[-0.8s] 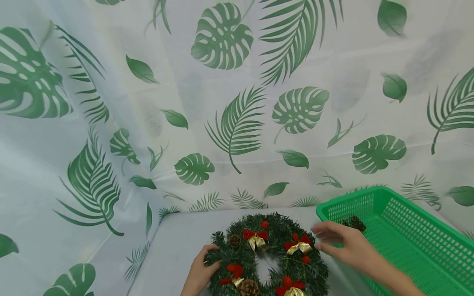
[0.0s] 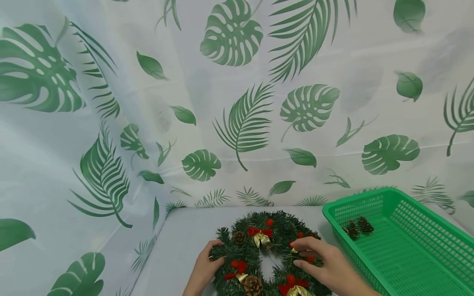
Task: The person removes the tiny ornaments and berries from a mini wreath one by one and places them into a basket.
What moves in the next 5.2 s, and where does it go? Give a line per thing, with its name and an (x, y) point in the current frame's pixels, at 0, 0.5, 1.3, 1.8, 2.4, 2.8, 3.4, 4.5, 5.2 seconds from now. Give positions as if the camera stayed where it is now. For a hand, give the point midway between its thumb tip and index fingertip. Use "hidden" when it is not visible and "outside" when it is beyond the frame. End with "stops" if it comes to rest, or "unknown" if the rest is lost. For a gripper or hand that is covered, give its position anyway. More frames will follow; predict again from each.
brown pine cone ornament: (253, 285) (253, 285) (253, 285) (251, 285) (251, 286) (253, 281) (261, 267) (289, 256) (314, 237)
right hand: (299, 252) (286, 262) (263, 279) (257, 285) (255, 286) (257, 281) (266, 268) (293, 257) (318, 240)

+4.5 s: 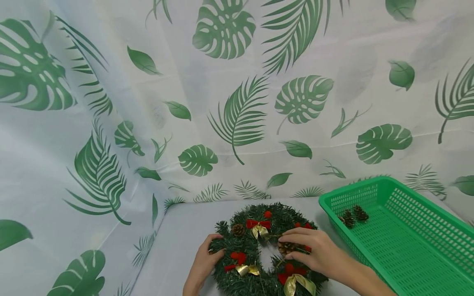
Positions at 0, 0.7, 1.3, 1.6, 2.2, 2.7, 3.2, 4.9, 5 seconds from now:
brown pine cone ornament: (287, 247) (310, 228) (332, 215) (344, 212) (355, 211) (361, 212) (370, 214) hidden hidden
right hand: (291, 248) (315, 231) (335, 215) (345, 213) (357, 211) (363, 213) (372, 216) unknown

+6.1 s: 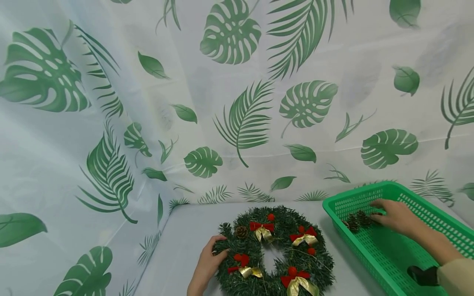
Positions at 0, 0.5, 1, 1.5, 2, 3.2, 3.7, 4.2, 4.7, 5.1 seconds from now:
right hand: (377, 210) (366, 210) (355, 209) (341, 207) (329, 211) (301, 215) (288, 218) (278, 221) (268, 225) (261, 226)

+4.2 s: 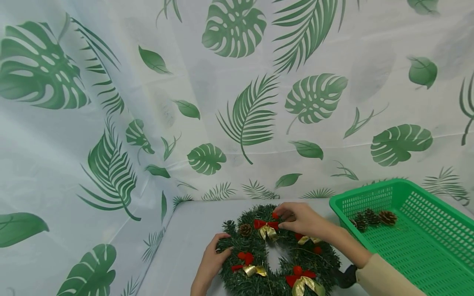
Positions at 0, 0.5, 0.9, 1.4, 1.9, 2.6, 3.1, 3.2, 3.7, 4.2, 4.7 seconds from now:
brown pine cone ornament: (245, 229) (245, 229) (245, 229) (245, 229) (245, 229) (247, 227) (246, 229) (246, 228) (247, 226) (253, 220) (269, 216)
right hand: (283, 220) (273, 224) (265, 224) (261, 226) (255, 227) (251, 228) (250, 230) (250, 229) (250, 228) (256, 223) (272, 220)

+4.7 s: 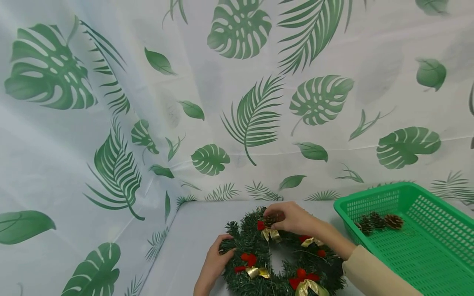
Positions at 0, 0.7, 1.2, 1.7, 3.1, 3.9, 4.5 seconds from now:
brown pine cone ornament: (273, 218) (293, 216) (307, 214) (323, 211) (369, 223) (372, 233) (371, 234)
right hand: (275, 222) (295, 219) (310, 217) (327, 211) (378, 222) (375, 234) (374, 235)

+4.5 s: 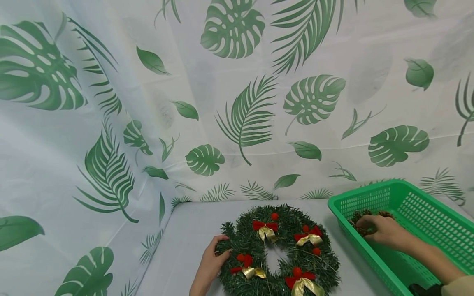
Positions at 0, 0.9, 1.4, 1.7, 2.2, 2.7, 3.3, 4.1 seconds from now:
right hand: (367, 232) (377, 233) (381, 230) (378, 230) (370, 234) (361, 240) (338, 246) (307, 259)

